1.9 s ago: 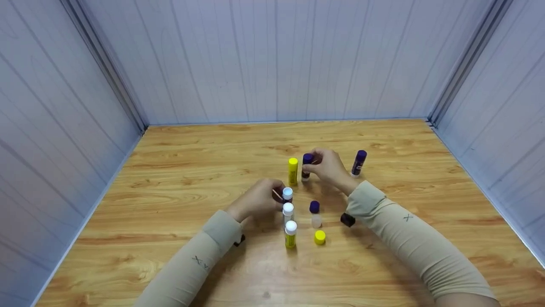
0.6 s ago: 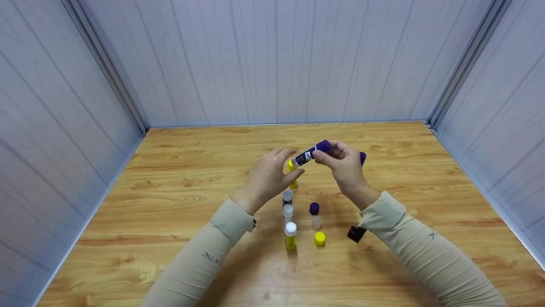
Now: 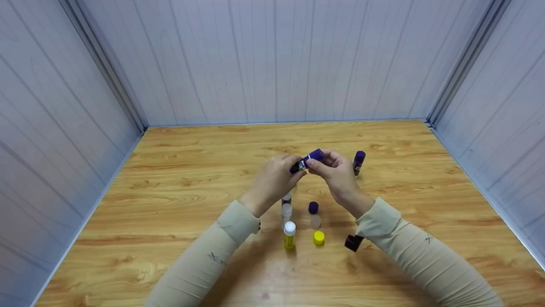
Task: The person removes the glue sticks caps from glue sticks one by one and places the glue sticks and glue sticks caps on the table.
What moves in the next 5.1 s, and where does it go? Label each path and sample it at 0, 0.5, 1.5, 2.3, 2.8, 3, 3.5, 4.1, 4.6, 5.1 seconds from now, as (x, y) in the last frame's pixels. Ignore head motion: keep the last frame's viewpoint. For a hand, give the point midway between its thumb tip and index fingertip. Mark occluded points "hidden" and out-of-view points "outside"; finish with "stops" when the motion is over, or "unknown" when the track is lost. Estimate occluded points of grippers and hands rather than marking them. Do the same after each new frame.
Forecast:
dark glue stick with red and white label: (301, 165) (300, 166) (288, 164) (280, 159) (281, 165) (279, 169) (280, 182) (285, 185) stops
purple glue stick cap: (316, 155) (314, 155) (328, 142) (315, 162) (312, 178) (311, 183) (313, 189) stops
left hand: (302, 165) (302, 167) (287, 171) (280, 163) (280, 168) (279, 173) (281, 183) (283, 187) stops
right hand: (308, 157) (311, 154) (324, 142) (311, 160) (307, 177) (307, 181) (309, 189) (307, 191) (307, 191) (302, 173)

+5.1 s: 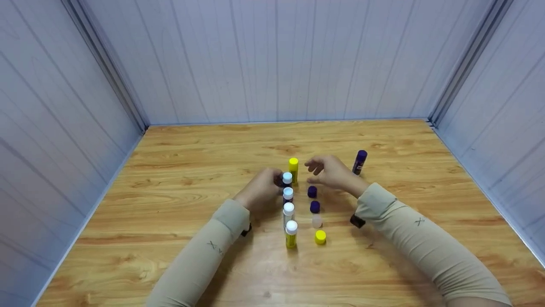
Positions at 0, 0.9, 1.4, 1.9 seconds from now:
yellow glue stick: (294, 175) (294, 175) (300, 157) (300, 143)
yellow glue stick cap: (294, 162) (293, 162) (304, 148) (315, 137)
left hand: (284, 187) (284, 187) (276, 164) (288, 142)
right hand: (303, 172) (288, 165) (298, 149) (308, 138)

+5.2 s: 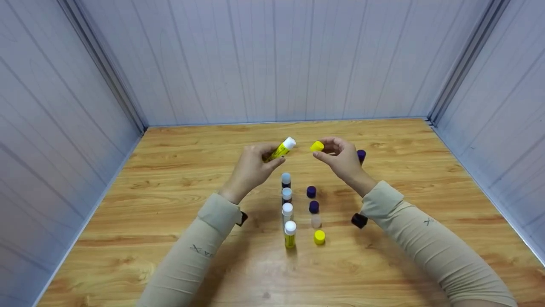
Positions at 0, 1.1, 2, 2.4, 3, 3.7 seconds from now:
yellow glue stick: (282, 150) (273, 152) (281, 151) (282, 157) (285, 166) (285, 170)
yellow glue stick cap: (317, 147) (309, 176) stops
left hand: (283, 152) (275, 152) (281, 152) (283, 157) (284, 166) (280, 172)
right hand: (312, 147) (305, 175) (306, 179) (306, 179) (306, 179) (310, 169)

